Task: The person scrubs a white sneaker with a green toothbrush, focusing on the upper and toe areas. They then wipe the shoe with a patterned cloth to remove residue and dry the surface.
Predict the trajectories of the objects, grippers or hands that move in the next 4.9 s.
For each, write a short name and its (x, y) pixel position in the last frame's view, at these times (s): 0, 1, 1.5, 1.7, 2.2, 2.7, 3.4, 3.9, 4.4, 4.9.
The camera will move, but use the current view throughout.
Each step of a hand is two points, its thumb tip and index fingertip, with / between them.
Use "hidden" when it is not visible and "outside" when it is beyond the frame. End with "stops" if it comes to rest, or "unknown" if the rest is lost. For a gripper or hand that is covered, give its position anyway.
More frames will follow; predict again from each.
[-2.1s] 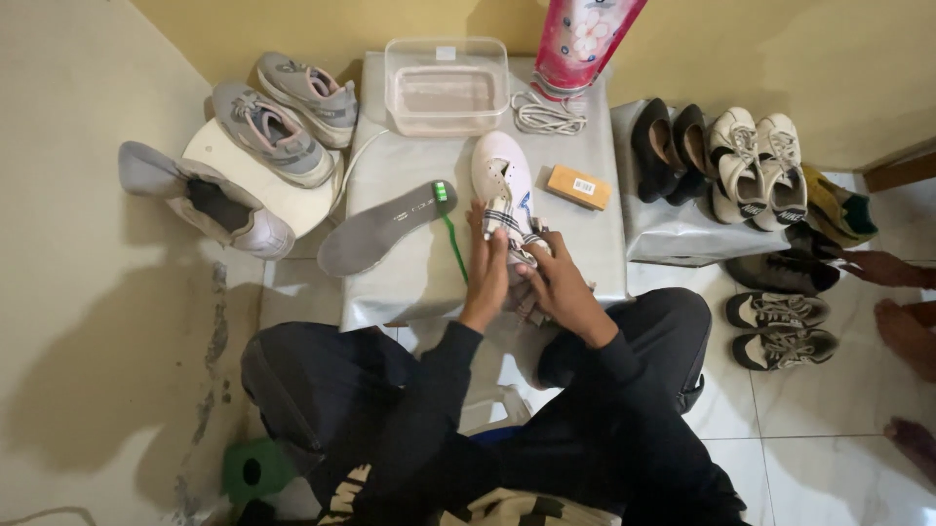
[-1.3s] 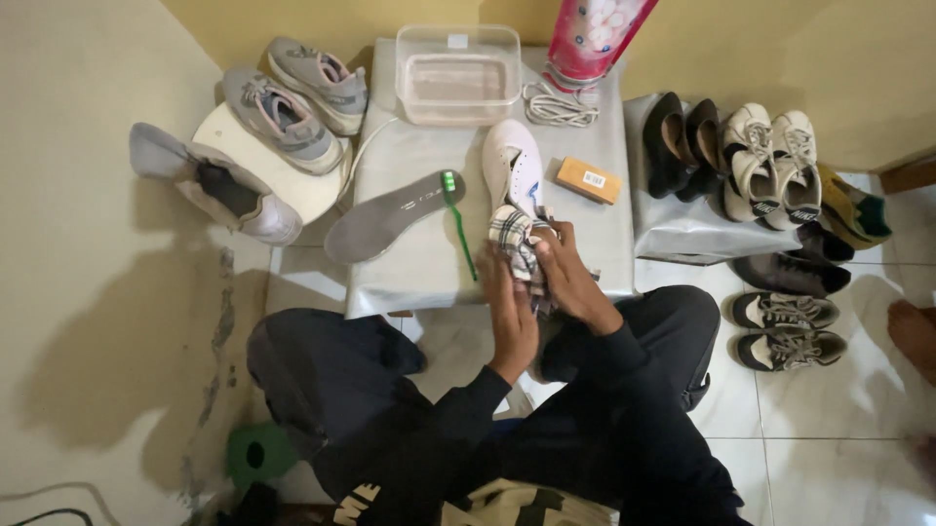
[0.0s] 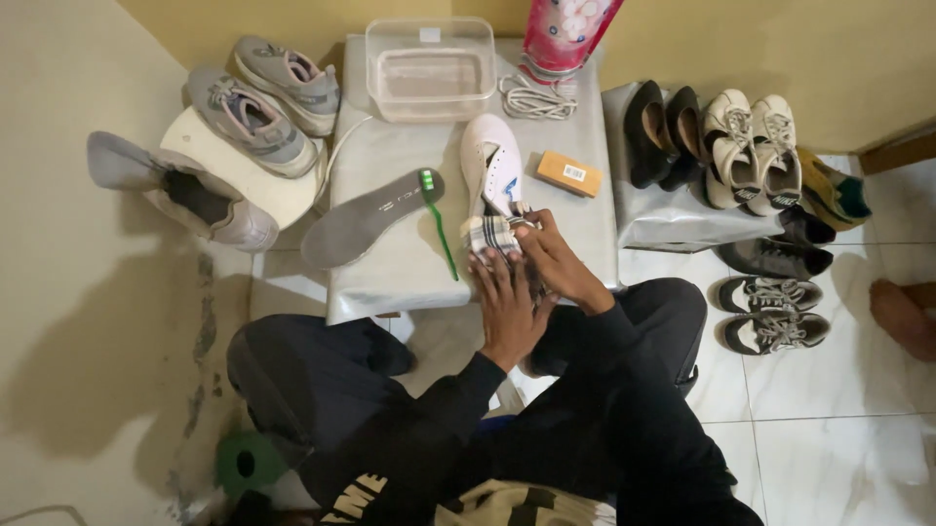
white sneaker: (496, 187) (488, 180) (488, 180) (488, 180) (495, 210) (497, 199) (497, 216) (500, 221) stops
plaid cloth: (494, 238) (531, 237) (515, 254) (521, 253) (496, 156) (497, 127) (493, 135) (489, 155) (490, 174) (491, 170)
left hand: (560, 295)/(517, 252) (472, 250)/(479, 238) (505, 276)/(467, 244) (496, 273)/(467, 251) (472, 170)/(460, 153) (475, 140)/(473, 112) (513, 177)/(470, 137) (486, 193)/(470, 150) (487, 201)/(475, 153) (494, 201)/(488, 147)
right hand: (520, 229)/(505, 236) (592, 208)/(600, 186) (560, 221)/(557, 207) (576, 220)/(571, 207) (513, 183)/(513, 151) (520, 134)/(525, 126) (496, 154)/(498, 129) (502, 166)/(498, 153) (504, 200)/(499, 169) (513, 183)/(514, 171)

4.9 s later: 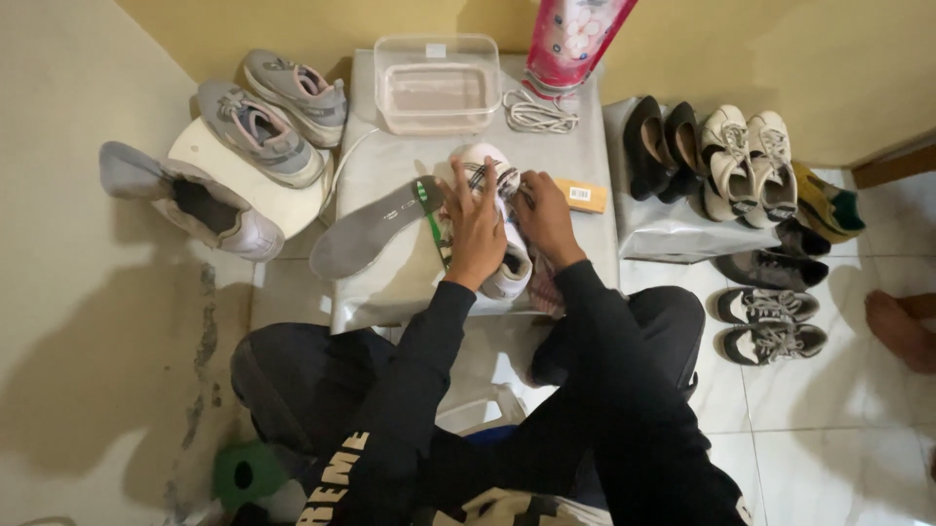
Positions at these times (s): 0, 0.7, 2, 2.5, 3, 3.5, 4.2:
plaid cloth: (494, 180) (499, 181) (496, 175) (520, 255) (516, 235) (509, 214) (517, 190)
left hand: (497, 210)/(492, 158) (501, 202)/(477, 165) (494, 202)/(480, 170) (491, 201)/(474, 166) (495, 201)/(472, 167) (481, 207)/(470, 185) (490, 162)/(488, 157)
right hand: (515, 193)/(517, 181) (516, 188)/(517, 191) (505, 178)/(510, 187) (524, 240)/(519, 228) (499, 257)/(517, 227) (484, 255)/(530, 202) (483, 280)/(510, 272)

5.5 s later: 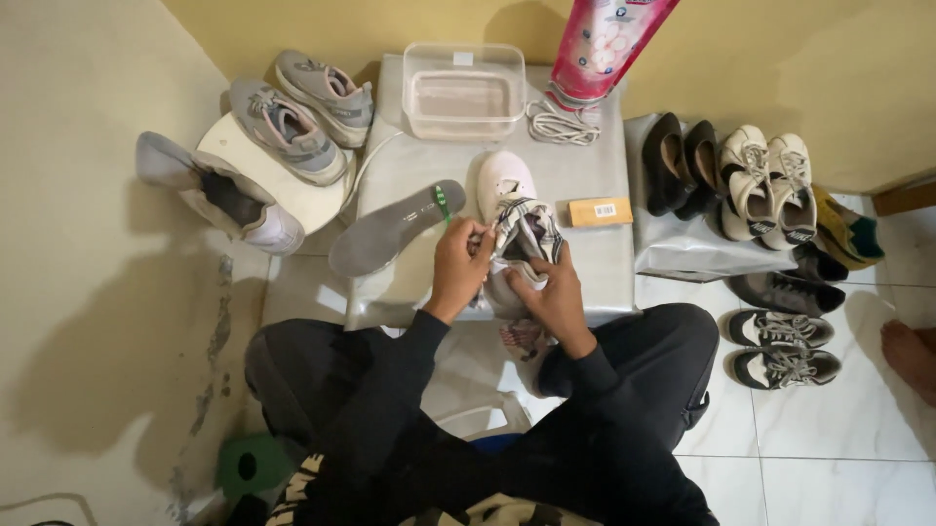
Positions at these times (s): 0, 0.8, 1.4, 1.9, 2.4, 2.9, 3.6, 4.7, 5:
plaid cloth: (526, 222) (532, 203) (531, 239) (525, 199) (536, 215) (527, 227) (536, 300) (520, 326) (560, 327)
left hand: (490, 233)/(484, 236) (494, 180)/(486, 184) (507, 259)/(502, 261) (480, 187)/(482, 180) (509, 221)/(505, 214) (499, 233)/(496, 214) (519, 321)/(515, 322) (516, 341)/(506, 323) (494, 308)/(496, 303)
right hand: (505, 274)/(524, 278) (510, 274)/(525, 276) (516, 271)/(524, 278) (510, 276)/(525, 278) (509, 273)/(524, 277) (546, 264)/(534, 251) (560, 303)/(557, 305) (535, 318)/(533, 324) (617, 313)/(599, 314)

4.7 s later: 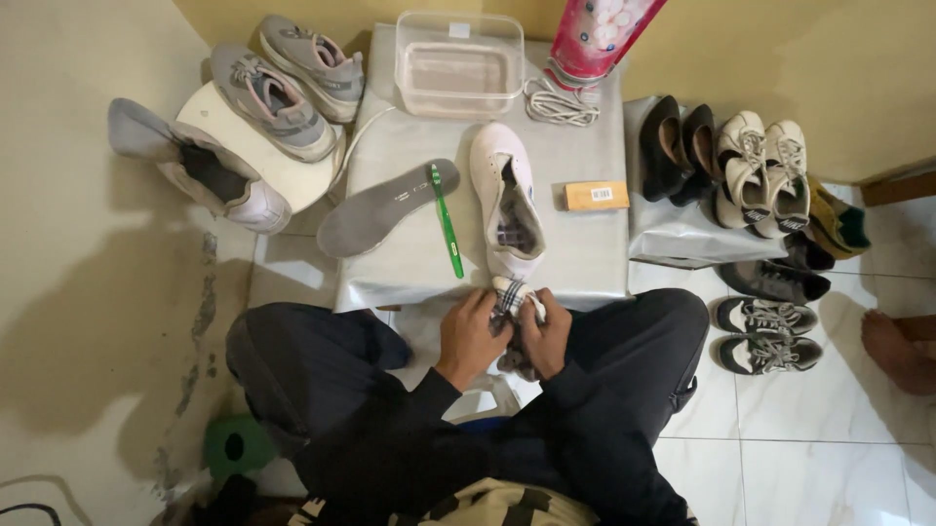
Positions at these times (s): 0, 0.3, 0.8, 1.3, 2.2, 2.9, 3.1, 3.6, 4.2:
plaid cloth: (513, 307) (554, 309) (507, 306) (502, 310) (494, 310) (513, 309) (539, 297) (546, 279) (552, 290)
left hand: (509, 322)/(498, 304) (487, 288)/(490, 283) (519, 261)/(518, 252) (516, 254)/(511, 249) (516, 250)/(514, 247) (518, 247)/(517, 245) (516, 247)/(516, 248) (522, 261)/(522, 260) (516, 267)/(518, 243)
right hand: (528, 299)/(526, 305) (611, 295)/(593, 296) (507, 311)/(515, 299) (512, 303)/(529, 300) (506, 291)/(515, 289) (556, 281)/(560, 280) (591, 274)/(599, 271) (523, 185)/(527, 183) (558, 227)/(558, 235)

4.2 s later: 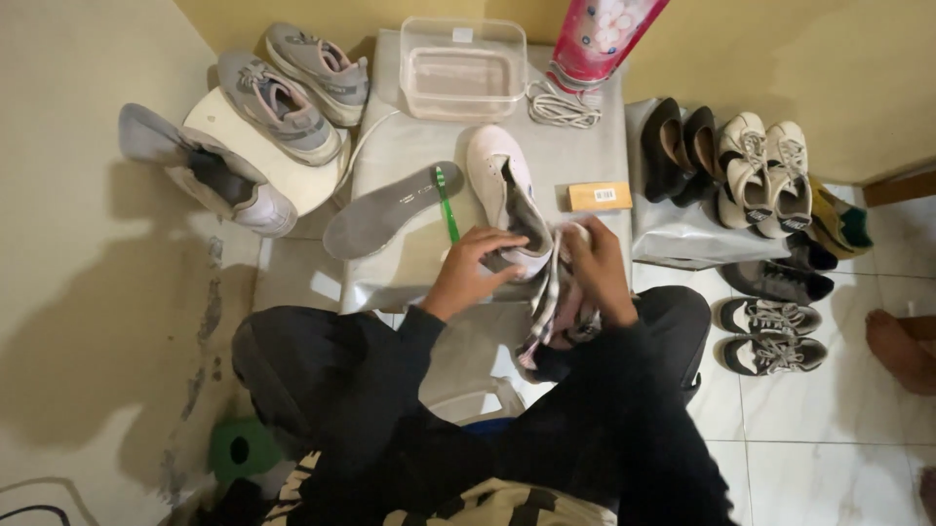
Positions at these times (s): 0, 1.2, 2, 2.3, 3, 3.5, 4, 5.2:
white sneaker: (507, 199) (516, 206) (508, 203) (507, 201) (525, 226) (510, 209) (542, 224) (519, 212)
plaid cloth: (559, 292) (501, 296) (517, 291) (528, 294) (480, 245) (497, 281) (501, 252) (477, 279)
left hand: (522, 270)/(525, 245) (491, 285)/(483, 275) (548, 269)/(543, 268) (544, 247)/(541, 252) (497, 152)/(495, 143) (568, 272)/(565, 267) (520, 164)/(515, 156) (547, 299)/(536, 278)
right hand: (564, 230)/(563, 238) (556, 258)/(562, 261) (571, 255)/(551, 264) (567, 258)/(544, 260) (562, 264)/(544, 258) (576, 257)/(551, 243) (580, 259)/(560, 244) (578, 253)/(562, 239)

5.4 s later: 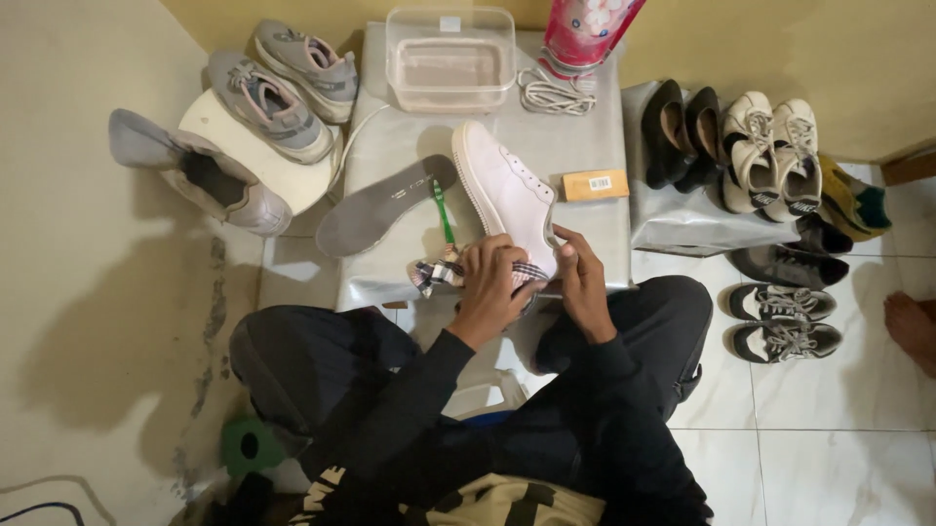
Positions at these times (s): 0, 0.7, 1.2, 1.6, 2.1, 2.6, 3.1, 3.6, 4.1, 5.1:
white sneaker: (507, 199) (521, 183) (516, 182) (514, 186) (526, 187) (536, 196) (532, 207) (519, 188) (541, 202) (503, 182)
plaid cloth: (471, 272) (502, 266) (482, 259) (478, 264) (500, 262) (495, 216) (486, 213) (483, 255) (504, 234) (479, 248)
left hand: (546, 284)/(524, 263) (537, 200)/(500, 198) (538, 256)/(528, 217) (545, 262)/(532, 226) (523, 194)/(510, 181) (519, 131)/(501, 117) (517, 151)/(507, 127) (548, 251)/(541, 236) (525, 155)/(510, 142) (472, 184)/(452, 188)
right hand: (569, 240)/(550, 224) (564, 246)/(545, 262) (571, 243)/(551, 220) (566, 245)/(545, 261) (558, 250)/(546, 270) (559, 258)/(551, 270) (555, 258)/(545, 271) (559, 254)/(558, 273) (559, 259)/(558, 277) (507, 242)/(522, 250)

